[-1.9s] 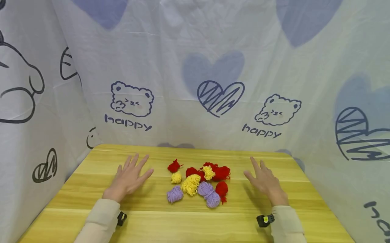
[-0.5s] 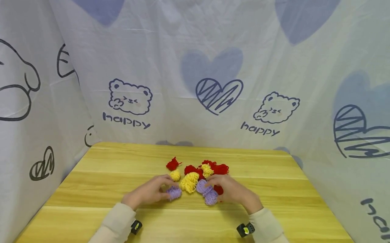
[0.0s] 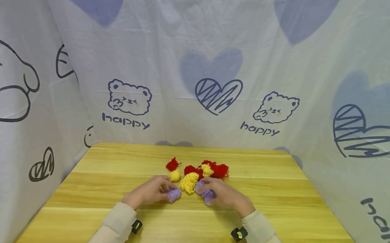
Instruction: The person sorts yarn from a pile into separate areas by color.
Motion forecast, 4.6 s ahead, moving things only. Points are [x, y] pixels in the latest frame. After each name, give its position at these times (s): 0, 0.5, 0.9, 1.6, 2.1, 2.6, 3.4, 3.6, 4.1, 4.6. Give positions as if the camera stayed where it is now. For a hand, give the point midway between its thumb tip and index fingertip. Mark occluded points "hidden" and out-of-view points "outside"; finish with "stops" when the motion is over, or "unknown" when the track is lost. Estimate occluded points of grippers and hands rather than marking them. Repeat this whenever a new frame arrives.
large purple yarn skein: [205, 192] [203, 195] [203, 197] [202, 197] [202, 197] [208, 190] [221, 181] [225, 179] [237, 172] [252, 168]
right hand: [200, 193] [198, 196] [197, 197] [198, 196] [198, 194] [204, 187] [217, 179] [221, 177] [233, 170] [246, 165]

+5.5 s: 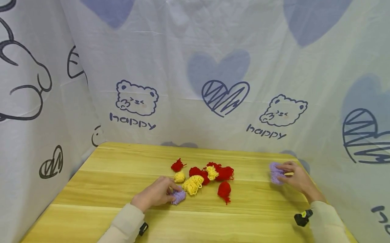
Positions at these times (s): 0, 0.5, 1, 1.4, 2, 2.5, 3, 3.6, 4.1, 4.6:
large purple yarn skein: [277, 173] [282, 175] [284, 176] [284, 176] [285, 176] [286, 176] [286, 176] [284, 176] stops
right hand: [271, 170] [277, 172] [279, 173] [280, 173] [282, 174] [283, 173] [284, 173] [278, 166] [260, 160] [246, 164]

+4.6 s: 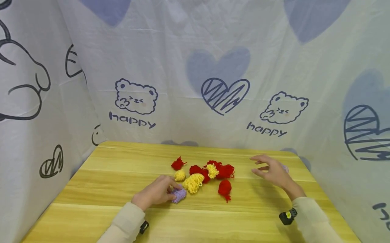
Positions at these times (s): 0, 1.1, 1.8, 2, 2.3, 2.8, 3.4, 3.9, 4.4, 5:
red yarn ball: [225, 188] [225, 188] [224, 189] [223, 189] [223, 188] [222, 188] [224, 189] [235, 189] [253, 189] [280, 195]
right hand: [247, 163] [224, 181] [219, 185] [218, 184] [217, 184] [217, 185] [219, 186] [229, 185] [246, 185] [273, 189]

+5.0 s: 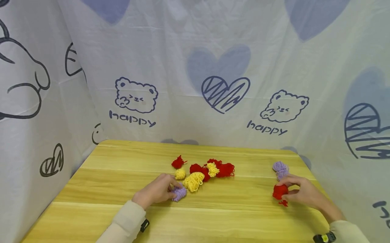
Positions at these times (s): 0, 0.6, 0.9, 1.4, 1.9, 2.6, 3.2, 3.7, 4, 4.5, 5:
red yarn ball: [280, 193] [304, 202] stops
right hand: [273, 188] [294, 194] [297, 196] [296, 195] stops

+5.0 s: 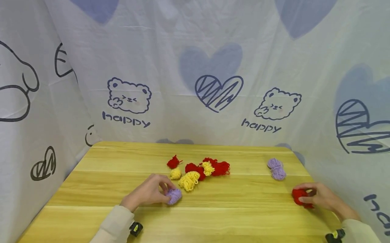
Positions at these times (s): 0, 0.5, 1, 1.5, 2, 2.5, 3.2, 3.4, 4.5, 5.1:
small purple yarn ball: [174, 196] [181, 191] [190, 186] [203, 183] [220, 176] [233, 174] [248, 170] [254, 170] [264, 171] [263, 171]
left hand: [173, 192] [178, 186] [187, 183] [201, 180] [217, 175] [230, 171] [246, 166] [252, 167] [260, 168] [260, 165]

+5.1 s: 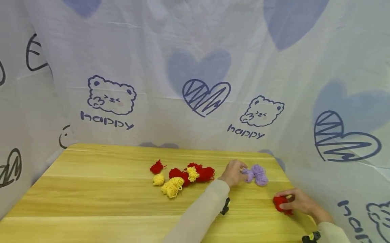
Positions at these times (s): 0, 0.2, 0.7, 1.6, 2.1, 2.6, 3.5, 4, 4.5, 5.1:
left hand: [244, 170] [244, 173] [237, 178] [211, 183] [189, 178] [178, 178] [171, 180] [172, 181] [176, 180] [175, 184]

